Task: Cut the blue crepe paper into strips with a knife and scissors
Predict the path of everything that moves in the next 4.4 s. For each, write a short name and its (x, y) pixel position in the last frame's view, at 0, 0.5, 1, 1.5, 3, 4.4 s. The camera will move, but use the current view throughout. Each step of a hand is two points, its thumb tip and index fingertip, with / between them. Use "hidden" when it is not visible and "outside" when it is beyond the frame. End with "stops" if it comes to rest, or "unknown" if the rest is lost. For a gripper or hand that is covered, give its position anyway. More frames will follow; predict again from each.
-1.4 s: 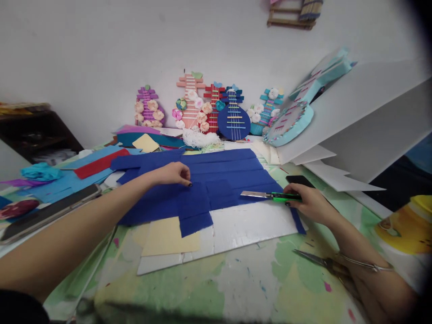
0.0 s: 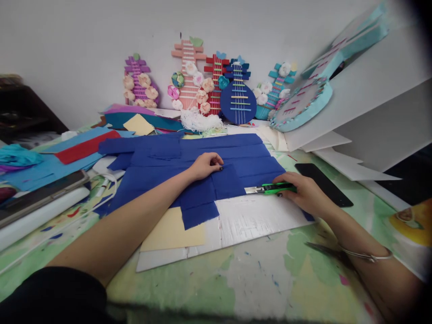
green utility knife: (271, 188) (270, 189) (271, 190) (270, 191) (271, 194) (271, 197)
left hand: (220, 168)/(222, 166) (220, 169)/(221, 167) (218, 168)/(221, 166) (219, 172)/(235, 179) (231, 183)/(235, 181) (230, 185)/(235, 181)
right hand: (283, 191)/(273, 186) (283, 191)/(266, 184) (284, 190)/(267, 185) (283, 190)/(266, 186) (286, 194)/(268, 189) (290, 198)/(269, 192)

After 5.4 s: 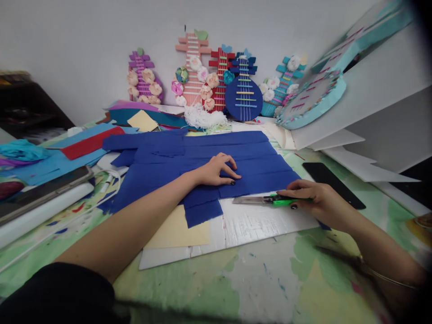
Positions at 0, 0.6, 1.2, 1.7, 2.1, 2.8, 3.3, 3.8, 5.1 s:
green utility knife: (275, 200) (279, 196) (270, 195) (266, 195) stops
left hand: (234, 183)/(240, 180) (233, 183)/(240, 180) (233, 183)/(240, 179) (234, 181)/(241, 178) (221, 165)/(234, 160) (224, 164)/(229, 172) (225, 166)/(228, 172) (237, 182)/(232, 172) (237, 182)/(232, 171)
right hand: (298, 200)/(275, 194) (297, 199)/(277, 190) (288, 197)/(268, 190) (283, 194)/(264, 189) (283, 194)/(263, 190) (283, 194)/(264, 190) (283, 195)/(264, 190) (285, 196)/(265, 192) (286, 200)/(265, 194)

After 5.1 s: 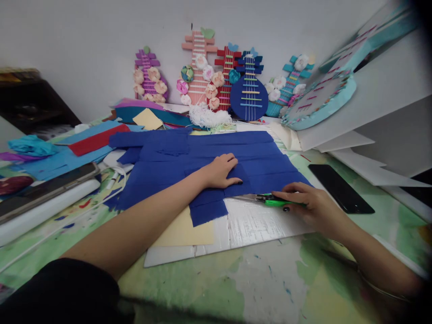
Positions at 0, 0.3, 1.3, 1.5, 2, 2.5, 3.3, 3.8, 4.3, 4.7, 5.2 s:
green utility knife: (271, 200) (269, 200) (275, 202) (301, 175) (295, 183) (300, 190) stops
gold-handled scissors: (359, 267) (359, 267) (359, 267) (359, 267) (359, 267) (359, 267) (370, 267) (379, 267) (380, 239) (336, 210) (325, 208)
large blue crepe paper sheet: (204, 169) (204, 169) (204, 169) (202, 169) (184, 167) (180, 167) stops
small square of blue crepe paper: (236, 182) (236, 182) (236, 182) (235, 182) (204, 184) stops
narrow blue crepe paper strip: hidden hidden hidden (328, 216) (312, 227) (327, 237) (319, 245) (320, 245) (294, 216) stops
left hand: (242, 182)/(236, 171) (242, 183)/(236, 171) (241, 182)/(237, 169) (240, 185)/(246, 169) (209, 186)/(226, 173) (299, 232)/(309, 224) (288, 234)/(302, 231) (300, 241)/(303, 245) (303, 240)/(306, 248) (307, 243)/(307, 249) (307, 244)/(307, 249)
right hand: (291, 202)/(271, 195) (289, 202)/(268, 196) (295, 203)/(276, 196) (313, 184)/(304, 170) (313, 189)/(308, 179) (417, 271)/(388, 266) unknown

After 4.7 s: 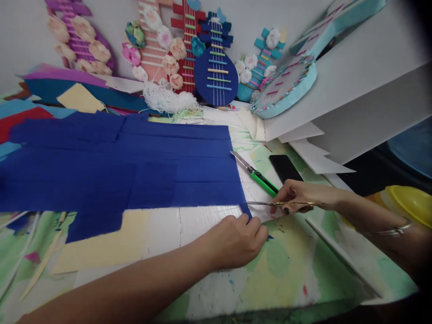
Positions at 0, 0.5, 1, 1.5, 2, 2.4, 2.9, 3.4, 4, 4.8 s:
gold-handled scissors: (280, 203) (273, 201) (273, 202) (273, 203) (273, 204) (273, 204) (273, 204) (272, 205) (278, 204) (271, 203)
narrow blue crepe paper strip: (246, 212) (247, 212) (247, 212) (246, 212) (247, 212) (246, 212) (246, 212) (246, 212) (252, 221) (253, 242)
left hand: (253, 236)/(253, 240) (253, 237)/(253, 240) (252, 236)/(253, 240) (252, 236)/(252, 240) (253, 236)/(252, 240) (253, 236)/(253, 240) (252, 237)/(253, 240) (253, 237)/(253, 241) (267, 246)/(259, 243) (226, 199)/(244, 199)
right hand: (280, 214)/(274, 218) (271, 211)/(274, 216) (270, 212)/(273, 217) (270, 212)/(275, 219) (271, 213)/(272, 220) (271, 214)/(275, 221) (271, 214)/(275, 220) (272, 215)/(273, 220) (279, 214)/(275, 217) (272, 213)/(277, 219)

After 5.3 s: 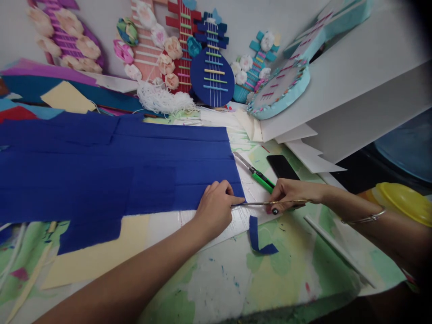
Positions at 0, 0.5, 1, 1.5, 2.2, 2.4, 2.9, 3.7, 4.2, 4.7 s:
gold-handled scissors: (271, 203) (271, 200) (271, 200) (272, 199) (271, 200) (272, 201) (284, 205) (278, 203) (276, 203) (274, 202)
right hand: (273, 213)/(279, 218) (273, 208)/(278, 214) (273, 208)/(278, 214) (273, 208)/(281, 214) (274, 209)/(276, 215) (275, 211)/(270, 215) (287, 214)/(287, 220) (282, 211)/(280, 217) (279, 211)/(275, 217) (276, 211)/(273, 216)

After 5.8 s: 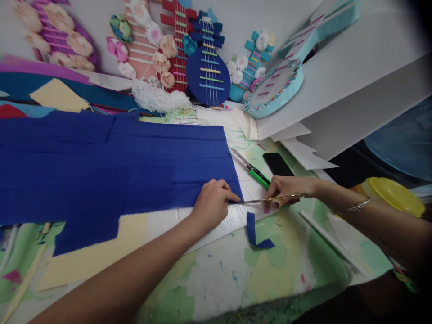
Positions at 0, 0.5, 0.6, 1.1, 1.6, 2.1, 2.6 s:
gold-handled scissors: (269, 200) (270, 200) (270, 200) (275, 210) (282, 212) (299, 248) (303, 229)
left hand: (224, 198)/(240, 201) (224, 197)/(240, 201) (224, 198)/(240, 201) (226, 198)/(242, 202) (235, 207)/(244, 212) (235, 235)/(245, 214) (203, 224)/(215, 211)
right hand: (271, 208)/(269, 213) (271, 209)/(269, 213) (271, 209)/(270, 213) (281, 224)/(276, 222) (277, 220)/(279, 221) (295, 254)/(289, 244) (311, 243)/(304, 225)

